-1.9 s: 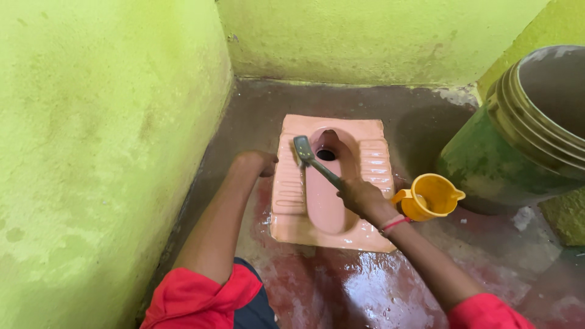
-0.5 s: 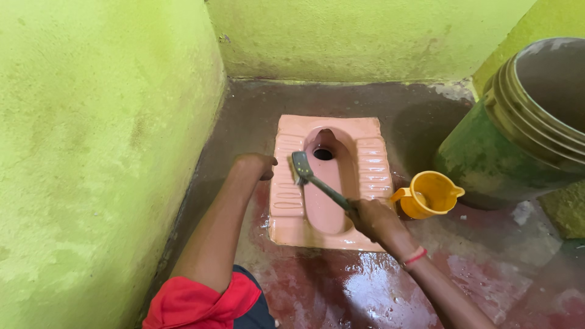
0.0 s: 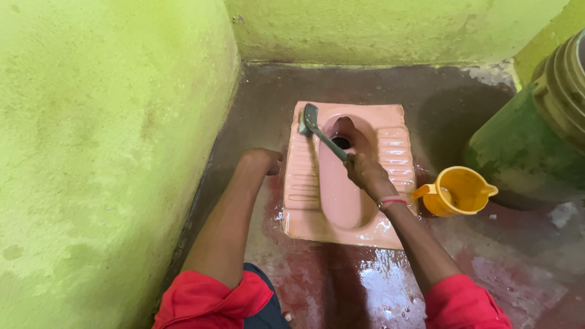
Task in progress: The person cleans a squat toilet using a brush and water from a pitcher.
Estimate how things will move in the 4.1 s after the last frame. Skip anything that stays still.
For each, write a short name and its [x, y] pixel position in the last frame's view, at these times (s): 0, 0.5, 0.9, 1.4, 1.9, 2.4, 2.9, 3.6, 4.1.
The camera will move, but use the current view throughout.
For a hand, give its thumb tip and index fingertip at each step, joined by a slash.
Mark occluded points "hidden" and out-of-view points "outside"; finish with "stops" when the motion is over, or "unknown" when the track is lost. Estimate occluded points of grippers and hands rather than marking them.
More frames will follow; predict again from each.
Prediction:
dark green toilet brush: [326, 140] [331, 172] [339, 188] [341, 154] [336, 145] [326, 150] [333, 193] [309, 129] [335, 165]
left hand: [265, 171]/[281, 158] [266, 167]/[282, 158] [262, 168]/[281, 156] [270, 168]/[284, 156] [269, 169]/[285, 156] [270, 167]/[282, 155] [269, 167]/[285, 153] [282, 171]/[292, 159] [281, 166]/[286, 159]
right hand: [344, 161]/[346, 161] [355, 208]/[357, 203] [368, 221]/[368, 212] [353, 175]/[357, 177] [347, 169]/[351, 169] [340, 180]/[344, 175] [358, 231]/[361, 224] [324, 151]/[327, 154] [358, 200]/[359, 188]

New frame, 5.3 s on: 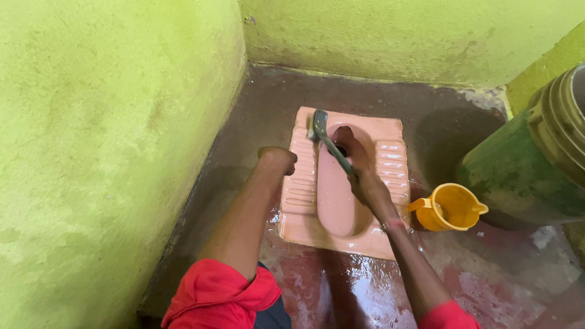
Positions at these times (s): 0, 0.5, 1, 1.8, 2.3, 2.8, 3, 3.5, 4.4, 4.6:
dark green toilet brush: [334, 149] [335, 166] [340, 164] [346, 155] [341, 170] [352, 156] [348, 167] [356, 204] [369, 205] [414, 196]
left hand: [284, 170]/[291, 164] [284, 171]/[294, 162] [281, 171]/[294, 162] [287, 175]/[296, 167] [283, 174]/[295, 166] [283, 175]/[293, 163] [278, 170]/[291, 161] [274, 168]/[290, 158] stops
right hand: [350, 176]/[351, 176] [349, 203]/[352, 194] [353, 192]/[352, 191] [358, 170]/[356, 171] [365, 191]/[361, 197] [367, 169]/[365, 173] [367, 184]/[366, 190] [397, 233]/[394, 221] [433, 224]/[408, 205] [490, 225]/[469, 202]

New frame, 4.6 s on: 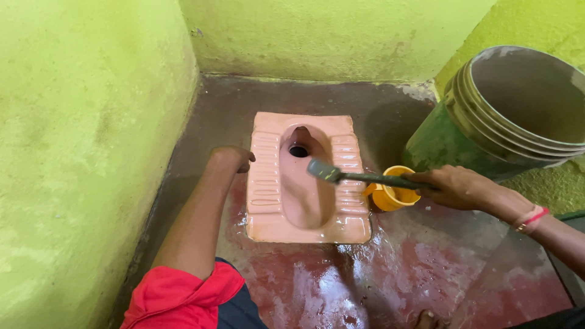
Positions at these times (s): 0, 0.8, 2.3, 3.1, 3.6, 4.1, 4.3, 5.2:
dark green toilet brush: [361, 177] [369, 152] [375, 153] [356, 141] [373, 176] [342, 159] [340, 153] [376, 163]
left hand: [233, 169]/[251, 159] [247, 170]/[260, 161] [259, 169]/[270, 158] [270, 160]/[261, 172] [269, 161]/[260, 167] [269, 171]/[278, 162] [272, 170]/[282, 162] [265, 170]/[278, 160]
right hand: [423, 193]/[406, 176] [393, 173]/[391, 165] [400, 172]/[390, 163] [379, 165]/[373, 153] [406, 193]/[393, 185] [364, 177]/[359, 171] [360, 166]/[358, 162] [412, 170]/[402, 161]

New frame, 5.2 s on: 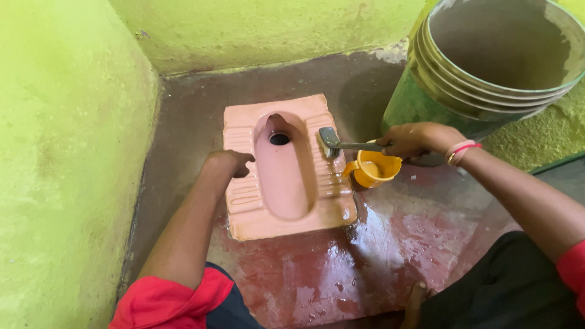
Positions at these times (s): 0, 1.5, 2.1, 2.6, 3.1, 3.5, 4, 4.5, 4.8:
dark green toilet brush: [352, 146] [361, 140] [336, 128] [339, 131] [357, 152] [341, 137] [330, 120] [330, 137] [342, 163]
left hand: [238, 172]/[252, 159] [249, 169]/[261, 158] [249, 168]/[263, 159] [246, 168]/[260, 159] [248, 169]/[259, 158] [250, 170]/[260, 159] [241, 170]/[259, 158] [254, 166]/[260, 156] [252, 167]/[263, 155]
right hand: [389, 147]/[379, 139] [396, 146]/[385, 139] [371, 144]/[359, 135] [370, 148]/[361, 138] [399, 171]/[377, 160] [371, 148]/[371, 151] [355, 131]/[353, 132] [360, 153]/[354, 149] [377, 179]/[367, 174]

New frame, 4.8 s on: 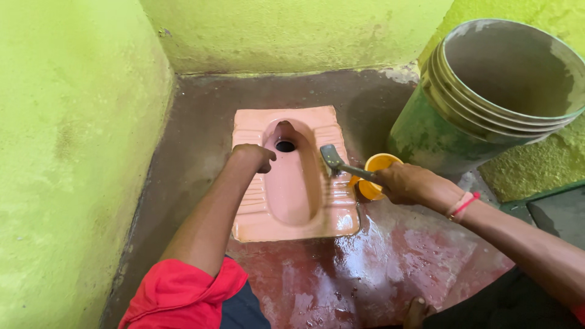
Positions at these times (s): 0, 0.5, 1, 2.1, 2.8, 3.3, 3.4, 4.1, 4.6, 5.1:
dark green toilet brush: [352, 170] [341, 146] [346, 135] [356, 144] [357, 134] [361, 176] [362, 169] [350, 107] [352, 128] [351, 156]
left hand: [261, 168]/[272, 157] [272, 167]/[263, 170] [265, 167]/[272, 160] [258, 170]/[273, 160] [256, 170]/[271, 161] [275, 162]/[262, 170] [274, 160]/[261, 168] [247, 168]/[264, 157] [244, 168]/[255, 158] [235, 174]/[252, 161]
right hand: [386, 188]/[375, 183] [369, 165]/[366, 164] [372, 155]/[367, 145] [379, 169]/[376, 162] [379, 155]/[376, 151] [398, 195]/[390, 192] [393, 187]/[394, 187] [370, 124]/[371, 127] [377, 147]/[374, 147] [393, 182]/[381, 166]

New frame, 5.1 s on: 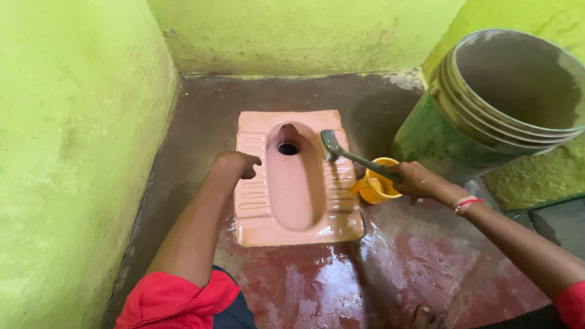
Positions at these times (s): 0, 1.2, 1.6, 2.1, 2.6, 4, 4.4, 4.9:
dark green toilet brush: [357, 160] [277, 132] [338, 128] [301, 129] [270, 128] [300, 137] [329, 154] [276, 156]
left hand: [241, 176]/[257, 163] [238, 176]/[230, 181] [227, 177]/[238, 165] [229, 180]/[239, 169] [232, 177]/[241, 168] [237, 173]/[242, 166] [223, 172]/[238, 161] [226, 174]/[237, 162]
right hand: [399, 186]/[387, 170] [298, 154]/[297, 151] [358, 146]/[362, 139] [306, 160]/[305, 158] [289, 154]/[286, 149] [322, 159]/[322, 156] [356, 173]/[354, 165] [300, 173]/[300, 170]

